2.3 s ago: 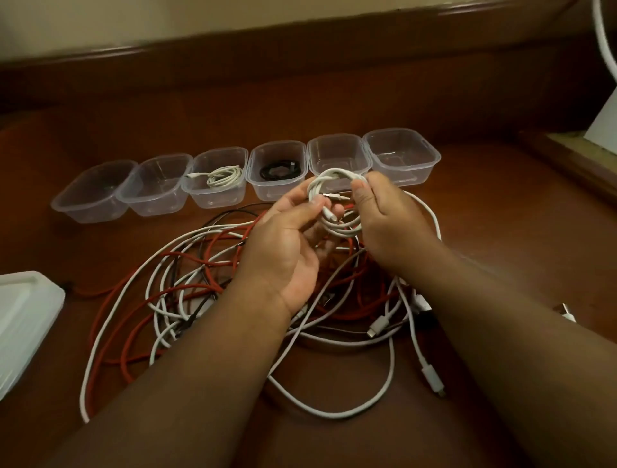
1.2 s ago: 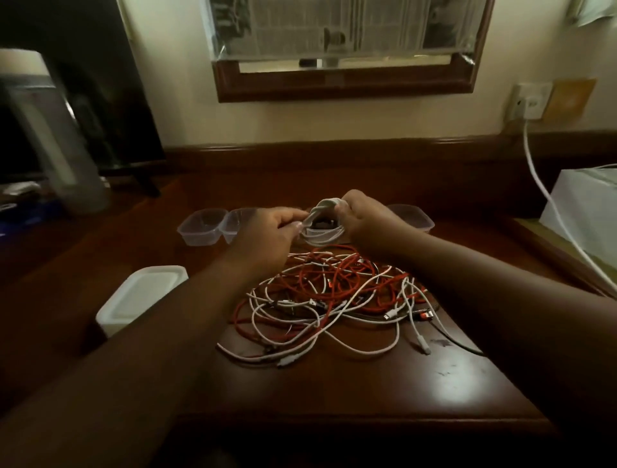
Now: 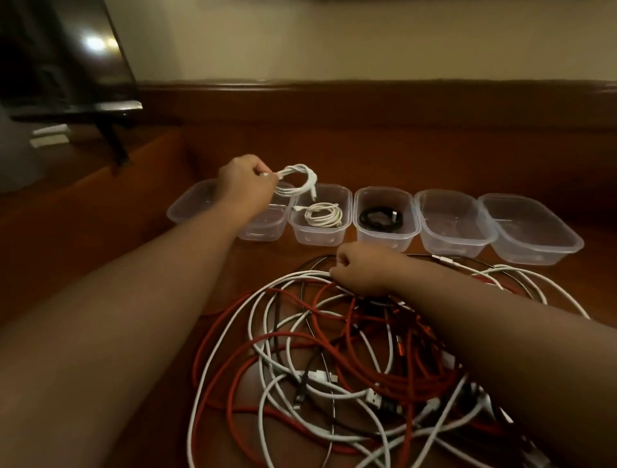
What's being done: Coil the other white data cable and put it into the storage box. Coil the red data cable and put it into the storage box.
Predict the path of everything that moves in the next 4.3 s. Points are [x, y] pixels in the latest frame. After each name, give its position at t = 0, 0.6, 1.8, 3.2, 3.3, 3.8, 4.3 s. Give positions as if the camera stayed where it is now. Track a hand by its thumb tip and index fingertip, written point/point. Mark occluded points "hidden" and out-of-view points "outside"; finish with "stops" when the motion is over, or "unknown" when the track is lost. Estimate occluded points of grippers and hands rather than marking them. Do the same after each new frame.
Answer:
white data cable: [294, 180] [271, 209] [262, 249] stops
red data cable: [371, 347] [371, 347] [376, 341] [451, 138] [530, 63] [565, 166] outside
left hand: [272, 173]/[272, 178] [265, 198]/[249, 197] outside [251, 93]/[247, 177] [299, 87]/[298, 174] unknown
right hand: [329, 270]/[340, 275] [325, 270]/[333, 271] [453, 441]/[401, 410] outside outside unknown

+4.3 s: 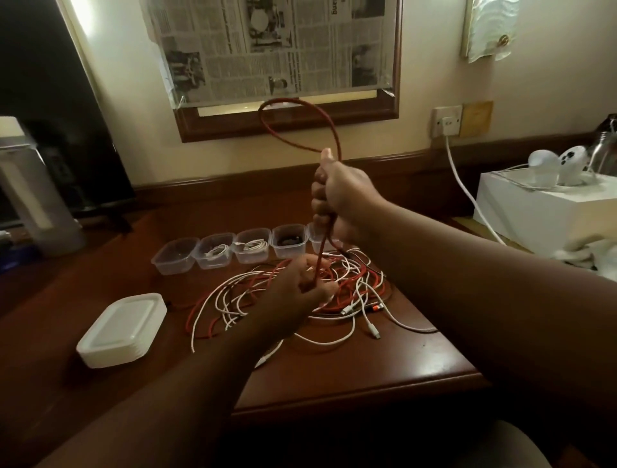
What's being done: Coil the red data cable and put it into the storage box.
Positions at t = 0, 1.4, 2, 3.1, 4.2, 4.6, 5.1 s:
red data cable: [323, 140] [294, 198] [379, 154] [339, 152] [339, 163] [388, 135] [361, 170]
left hand: [339, 287]/[334, 272] [245, 149]/[266, 168] [290, 256]/[278, 278] [319, 263]/[320, 273] [316, 200]/[329, 216] [347, 239]/[347, 239] [261, 210]/[262, 209]
right hand: [327, 150]/[319, 177] [296, 222]/[296, 240] [366, 163]/[362, 180] [317, 177]/[326, 198] [318, 172]/[312, 195] [366, 139]/[356, 159] [354, 181]/[359, 200]

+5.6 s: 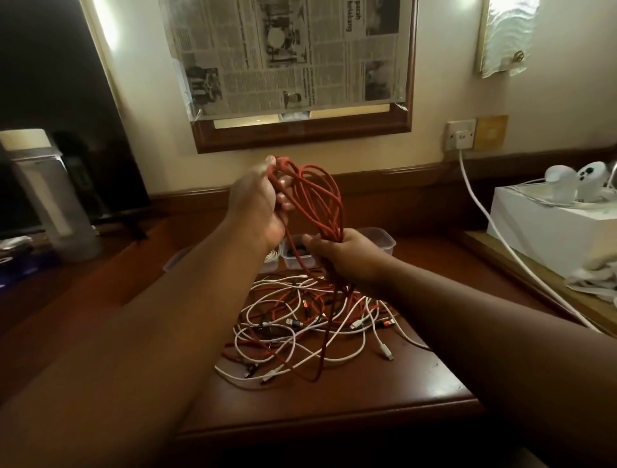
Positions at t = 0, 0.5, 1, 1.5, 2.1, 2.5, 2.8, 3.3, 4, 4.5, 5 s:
red data cable: [320, 207] [388, 173] [381, 179] [329, 211] [393, 157] [388, 159] [395, 165] [363, 173] [312, 195] [402, 164] [377, 178]
left hand: [271, 164]/[286, 169] [308, 233]/[352, 260] [318, 226]/[329, 241] [291, 173]/[329, 209] [359, 284]/[360, 291] [272, 194]/[262, 204] [262, 164]/[260, 176] [266, 173]/[289, 178] [311, 187]/[336, 197] [323, 278]/[319, 289] [266, 200]/[267, 214]
right hand: [305, 239]/[309, 258] [367, 177]/[364, 200] [359, 185]/[355, 207] [302, 252]/[309, 246] [370, 172]/[369, 183] [372, 179]/[373, 193] [381, 182]/[378, 198] [353, 192]/[343, 196] [300, 233]/[300, 228] [385, 171]/[378, 188] [363, 189]/[359, 207]

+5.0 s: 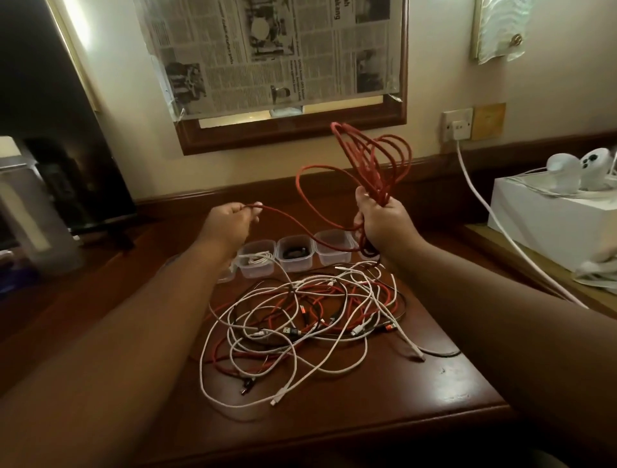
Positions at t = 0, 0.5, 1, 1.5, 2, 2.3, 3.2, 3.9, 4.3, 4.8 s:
red data cable: [374, 176] [325, 217] [259, 370] [321, 313] [301, 319] [334, 274] [360, 235] [347, 259] [376, 186] [359, 205]
left hand: [256, 204]/[258, 219] [255, 230]/[264, 233] [246, 244]/[245, 254] [272, 239]/[278, 246] [295, 238]/[309, 258] [306, 314]/[320, 295] [327, 290]/[335, 294] [317, 270]/[316, 277] [335, 291]/[357, 302] [320, 270]/[337, 276]
right hand: [359, 188]/[356, 208] [326, 245]/[331, 252] [361, 387]/[311, 365] [291, 252]/[309, 277] [288, 239]/[286, 263] [334, 215]/[316, 218] [332, 249]/[340, 269] [319, 259]/[342, 294] [348, 187]/[335, 214] [376, 161]/[350, 191]

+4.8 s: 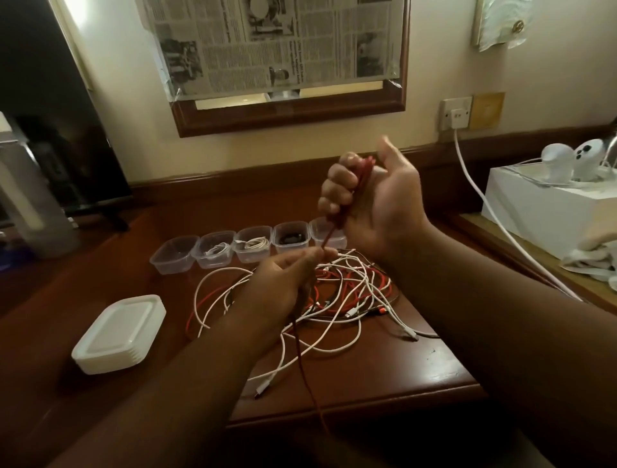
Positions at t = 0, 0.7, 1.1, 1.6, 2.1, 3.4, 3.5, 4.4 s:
red data cable: [357, 185] [368, 167] [337, 205] [336, 232] [373, 184] [337, 223] [347, 196] [351, 211]
left hand: [318, 250]/[334, 256] [324, 260]/[337, 271] [296, 229]/[307, 243] [314, 245]/[309, 247] [332, 262]/[345, 273] [306, 247]/[315, 252] [325, 264]/[336, 266] [318, 258]/[322, 262]
right hand: [375, 142]/[348, 170] [345, 150]/[335, 197] [345, 163]/[336, 216] [302, 228]/[321, 270] [358, 163]/[338, 201] [365, 164]/[324, 202] [380, 147]/[331, 186] [312, 212]/[335, 246]

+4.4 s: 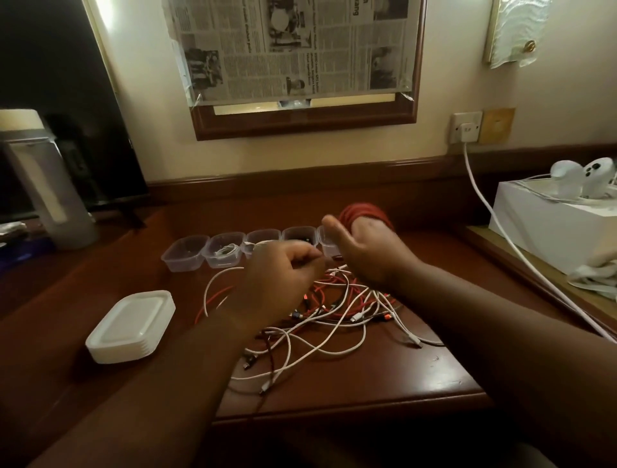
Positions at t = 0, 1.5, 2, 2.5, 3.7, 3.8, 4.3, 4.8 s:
red data cable: [362, 216] [324, 260] [320, 265] [314, 259] [347, 247] [346, 243] [339, 244] [364, 229]
left hand: [329, 259]/[333, 264] [331, 243]/[332, 241] [333, 251]/[314, 257] [296, 224]/[308, 240] [329, 240]/[335, 240] [323, 240]/[338, 237] [350, 268]/[353, 258] [314, 242]/[331, 242]
right hand: [325, 216]/[345, 250] [310, 225]/[323, 274] [319, 228]/[300, 264] [302, 242]/[299, 247] [348, 209]/[351, 218] [348, 203]/[348, 211] [332, 209]/[338, 215] [367, 187]/[367, 201]

